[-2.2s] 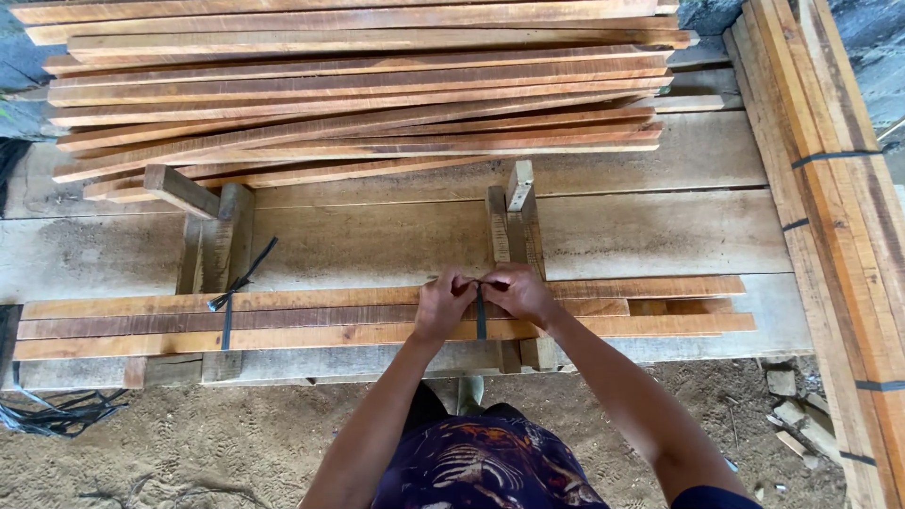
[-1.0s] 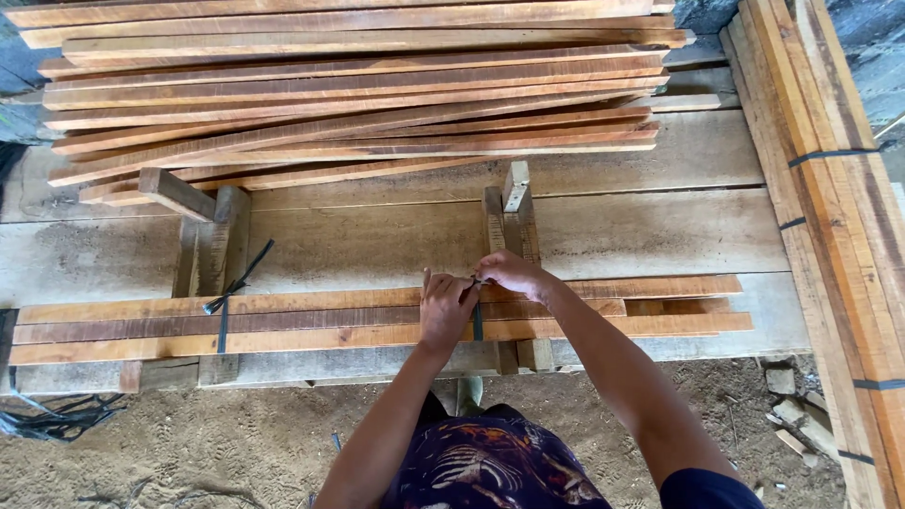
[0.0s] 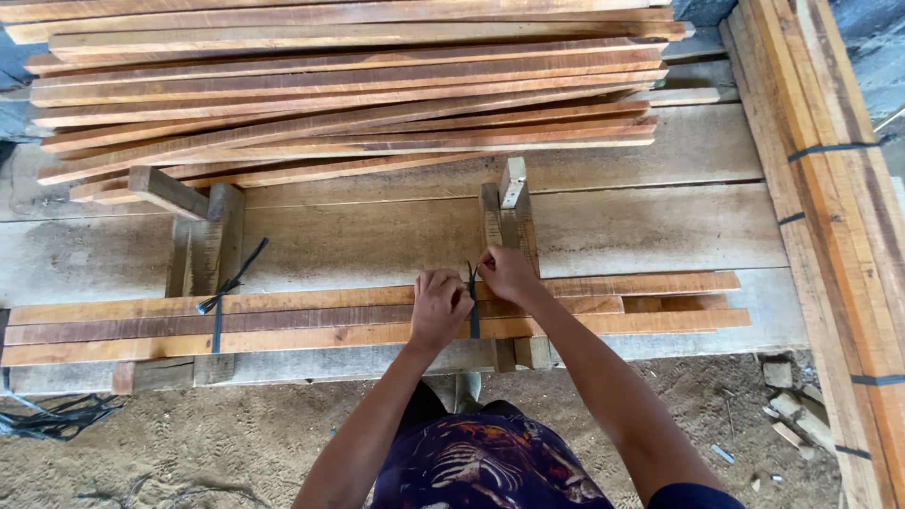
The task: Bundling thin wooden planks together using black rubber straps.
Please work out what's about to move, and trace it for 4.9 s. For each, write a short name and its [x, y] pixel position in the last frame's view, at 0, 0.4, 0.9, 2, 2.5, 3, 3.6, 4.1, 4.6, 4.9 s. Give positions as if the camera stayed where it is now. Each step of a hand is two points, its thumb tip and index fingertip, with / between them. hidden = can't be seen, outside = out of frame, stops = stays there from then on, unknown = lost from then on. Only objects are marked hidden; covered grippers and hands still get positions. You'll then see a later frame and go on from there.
strapped bundle of thin wooden planks: [376, 315] [376, 315] [376, 315] [376, 315] [376, 315] [381, 311] [372, 311] [368, 307] [367, 290] [374, 267]
black rubber strap: [474, 300] [474, 298] [476, 300] [474, 305] [478, 305] [523, 272] [507, 261] stops
left hand: [465, 288]/[464, 296] [464, 287]/[465, 298] [463, 284]/[463, 303] [466, 289]/[460, 303] [462, 284]/[463, 285] [366, 289]/[355, 291] [301, 345]/[302, 288] [291, 329]/[308, 281] [279, 316]/[307, 259] [282, 295]/[288, 238]
right hand: [481, 268]/[479, 265] [487, 265]/[484, 269] [480, 268]/[483, 271] [482, 256]/[490, 266] [485, 256]/[483, 250] [450, 273]/[468, 279] [457, 341]/[447, 279] [473, 333]/[451, 273] [479, 320]/[459, 256] [470, 295]/[469, 231]

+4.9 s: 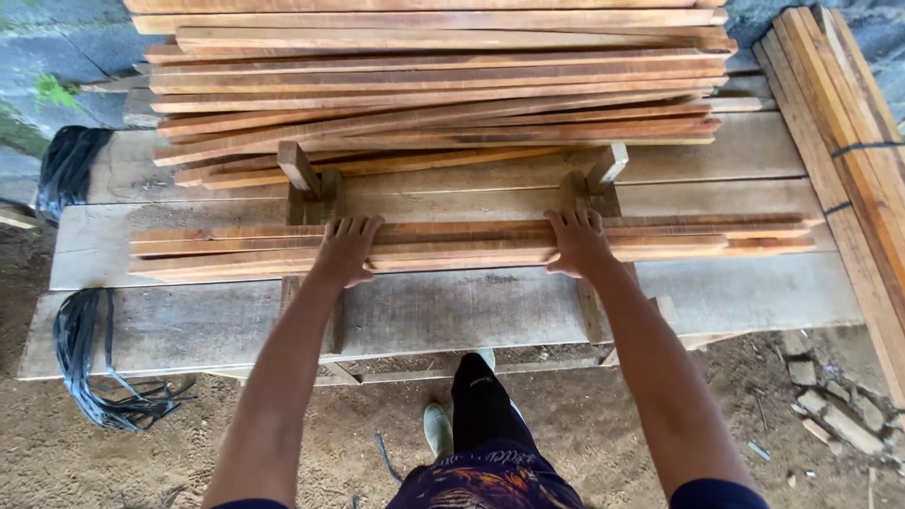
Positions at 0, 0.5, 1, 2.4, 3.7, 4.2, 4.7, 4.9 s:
black rubber strap: [588, 239] [585, 242] [586, 235] [580, 232] [558, 240] [547, 223] [541, 225] [535, 225]
left hand: [367, 278]/[377, 222] [432, 268]/[427, 224] [406, 268]/[409, 220] [395, 272]/[395, 226] [519, 268]/[500, 226] [610, 258]/[582, 220] [607, 257]/[583, 220] [579, 265]/[573, 221]
right hand: [550, 272]/[548, 213] [480, 269]/[480, 220] [510, 263]/[503, 215] [506, 263]/[516, 218] [658, 258]/[667, 220] [668, 255]/[663, 226] [680, 252]/[659, 217] [680, 252]/[658, 217]

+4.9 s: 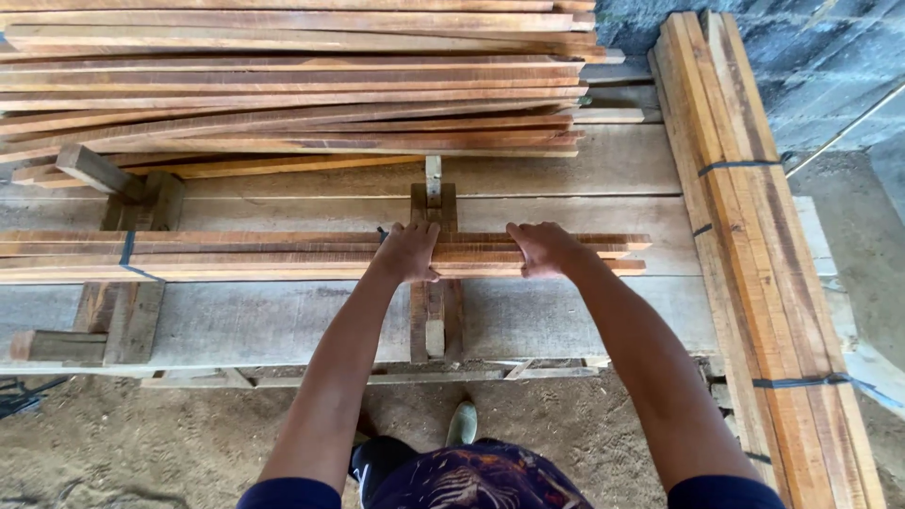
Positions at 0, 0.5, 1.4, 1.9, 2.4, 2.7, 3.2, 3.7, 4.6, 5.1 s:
strapped bundle of thin wooden planks: [286, 256] [283, 252] [314, 257] [318, 259] [313, 257] [308, 255] [302, 255] [290, 262] [266, 259] [257, 256]
black rubber strap: [382, 235] [381, 230] hidden hidden hidden hidden [398, 250] [358, 260] [317, 257] [303, 253]
left hand: [435, 279]/[432, 232] [434, 274]/[433, 228] [284, 281]/[282, 233] [280, 280]/[273, 237] [273, 278]/[268, 235] [271, 278]/[269, 234] [250, 276]/[255, 230] [114, 281]/[103, 229] [102, 280]/[76, 233] [91, 280]/[70, 226]
right hand: [530, 274]/[514, 235] [503, 275]/[510, 235] [387, 289]/[401, 235] [364, 281]/[375, 242] [350, 280]/[371, 240] [346, 280]/[369, 239] [329, 280]/[352, 237] [220, 280]/[243, 236] [179, 279]/[209, 238] [180, 277]/[208, 235]

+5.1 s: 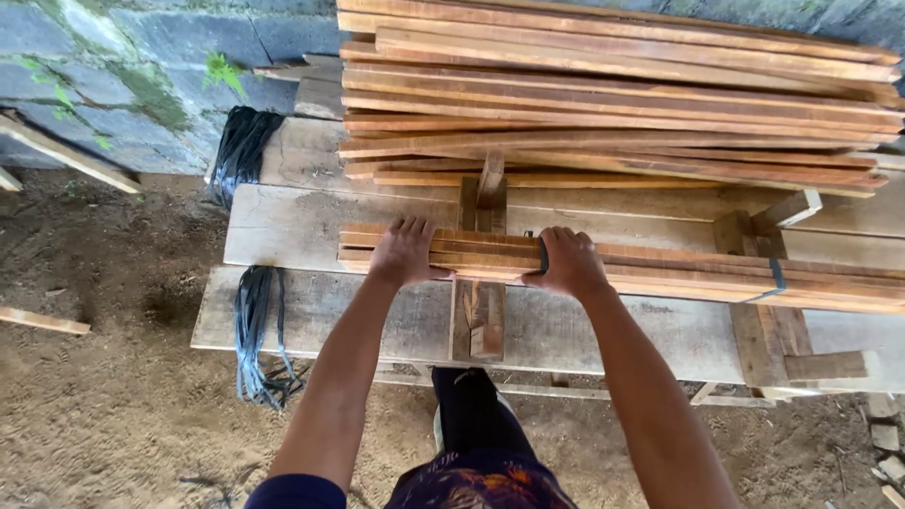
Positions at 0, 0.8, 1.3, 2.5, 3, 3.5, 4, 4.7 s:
left hand: [449, 281]/[433, 227] [322, 227]/[351, 215] [314, 229]/[345, 219] [403, 233]/[396, 236] [406, 233]/[401, 238] [406, 236]/[400, 240] [433, 242]/[419, 243] [578, 299]/[557, 248]
right hand: [521, 283]/[544, 244] [421, 281]/[442, 237] [390, 276]/[418, 232] [395, 271]/[419, 232] [479, 285]/[488, 238] [540, 294]/[567, 254] [537, 296]/[565, 254] [627, 298]/[631, 251]

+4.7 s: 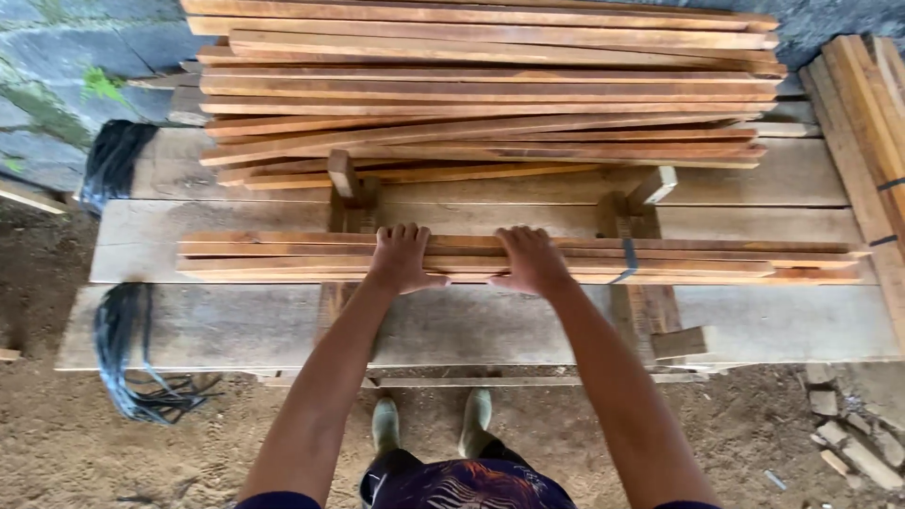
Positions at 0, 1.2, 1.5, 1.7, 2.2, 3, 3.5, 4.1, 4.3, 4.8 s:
strapped bundle of thin wooden planks: [516, 260] [515, 262] [513, 261] [514, 266] [514, 270] [512, 249] [518, 252] [502, 239] [501, 231] [505, 229]
black rubber strap: [629, 259] hidden hidden hidden hidden [617, 246] [616, 249] [650, 244] [661, 242] [607, 247]
left hand: [446, 286]/[425, 236] [460, 288]/[449, 244] [462, 288]/[449, 244] [463, 290]/[450, 245] [464, 295]/[461, 240] [476, 286]/[468, 225] [444, 255]/[459, 237] [393, 263]/[427, 220] [397, 252]/[426, 214] [392, 233]/[416, 203]
right hand: [495, 282]/[497, 234] [569, 287]/[585, 245] [567, 287]/[583, 246] [567, 292]/[582, 253] [571, 292]/[577, 243] [553, 285]/[572, 220] [559, 259]/[546, 232] [583, 257]/[566, 217] [591, 256]/[570, 213] [594, 242]/[590, 196]

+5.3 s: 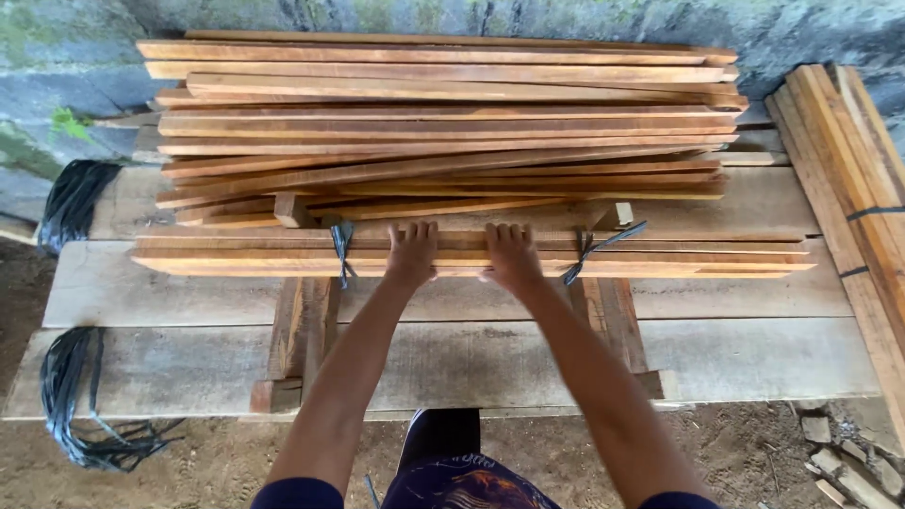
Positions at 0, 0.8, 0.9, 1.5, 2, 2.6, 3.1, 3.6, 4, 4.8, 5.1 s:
strapped bundle of thin wooden planks: [471, 253] [469, 255] [469, 256] [470, 257] [469, 253] [473, 256] [469, 262] [475, 306] [474, 307] [474, 299] [480, 290]
black rubber strap: [585, 252] [581, 251] [581, 252] [593, 243] [593, 243] [597, 244] [597, 252] [610, 293] [600, 281] [600, 262] hidden
left hand: [430, 274]/[430, 229] [429, 276]/[428, 236] [430, 277]/[428, 236] [386, 277]/[377, 233] [395, 277]/[381, 235] [435, 278]/[408, 239] [436, 280]/[410, 239] [437, 329]/[408, 288] [437, 320]/[410, 288] [437, 297]/[420, 267] [434, 283]/[412, 250]
right hand: [492, 278]/[493, 228] [480, 275]/[484, 233] [479, 274]/[485, 233] [510, 276]/[514, 230] [513, 277]/[528, 235] [513, 277]/[526, 224] [516, 284]/[536, 245] [521, 328]/[540, 288] [513, 323]/[532, 286] [511, 305]/[524, 267] [506, 289]/[526, 258]

